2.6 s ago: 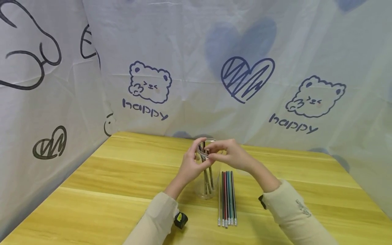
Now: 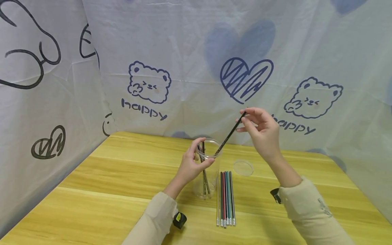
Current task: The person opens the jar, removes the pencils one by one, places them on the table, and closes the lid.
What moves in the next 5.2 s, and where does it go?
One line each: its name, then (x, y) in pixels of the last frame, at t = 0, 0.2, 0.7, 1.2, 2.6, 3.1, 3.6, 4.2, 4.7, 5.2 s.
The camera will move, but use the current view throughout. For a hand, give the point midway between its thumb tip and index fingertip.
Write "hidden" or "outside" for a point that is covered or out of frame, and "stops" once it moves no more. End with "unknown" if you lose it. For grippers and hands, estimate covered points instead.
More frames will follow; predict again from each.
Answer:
black striped pencil: (229, 135) (232, 132) (239, 124) (247, 122) (247, 153) (244, 164) (244, 171) (242, 184) (239, 193) (239, 197)
right hand: (240, 117) (241, 112) (249, 107) (249, 110) (246, 137) (243, 146) (242, 153) (239, 161) (236, 168) (235, 174)

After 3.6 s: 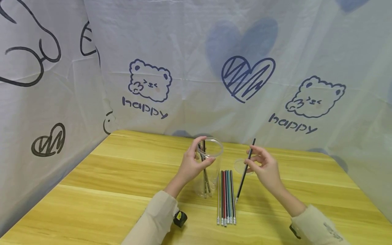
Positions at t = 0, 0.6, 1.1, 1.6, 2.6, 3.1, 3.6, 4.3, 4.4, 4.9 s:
black striped pencil: (246, 171) (243, 184) (240, 192) (240, 197) (238, 199) stops
right hand: (243, 153) (240, 161) (237, 168) (236, 174) (232, 179) (232, 179) (229, 164) (234, 146) (232, 143) (220, 137)

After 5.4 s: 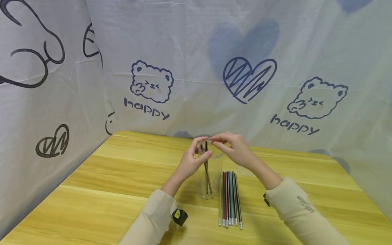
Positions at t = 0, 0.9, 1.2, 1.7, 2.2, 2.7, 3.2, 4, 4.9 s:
blue striped pencil: (208, 174) (208, 174) (209, 171) (210, 171) (212, 171) (213, 167) (216, 163) (223, 145) (239, 125)
right hand: (210, 141) (203, 146) (205, 146) (206, 151) (209, 153) (210, 149) (217, 141) (227, 123) (241, 113)

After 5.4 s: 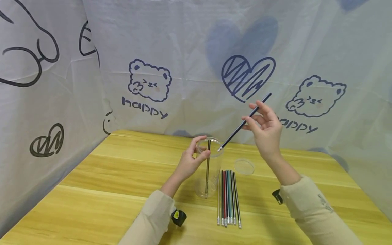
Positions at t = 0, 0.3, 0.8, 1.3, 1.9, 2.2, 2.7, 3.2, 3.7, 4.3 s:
blue striped pencil: (245, 122) (250, 121) (255, 126) (252, 139) (254, 150) (252, 156) (250, 172) (249, 184) (245, 192) (241, 196)
right hand: (246, 110) (253, 108) (258, 112) (253, 123) (252, 133) (250, 139) (245, 155) (242, 164) (239, 171) (236, 176)

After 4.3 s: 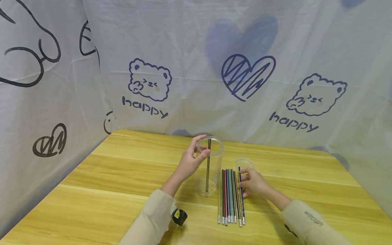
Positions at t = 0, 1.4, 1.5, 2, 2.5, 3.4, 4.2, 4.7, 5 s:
right hand: (236, 176) (236, 168) (236, 164) (237, 143) (218, 138) (208, 141) (209, 145) (209, 143) (209, 141)

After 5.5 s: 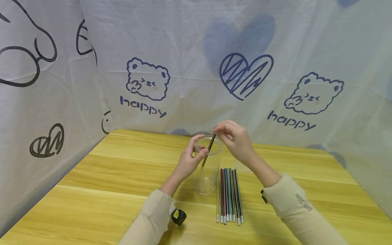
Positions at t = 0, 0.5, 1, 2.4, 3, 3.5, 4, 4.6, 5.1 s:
black striped pencil: (209, 148) (217, 142) (230, 128) (250, 133) (250, 150) (248, 162) (248, 173) (247, 187) (245, 194)
right hand: (213, 132) (222, 122) (232, 112) (252, 118) (249, 133) (247, 143) (244, 153) (239, 164) (237, 170)

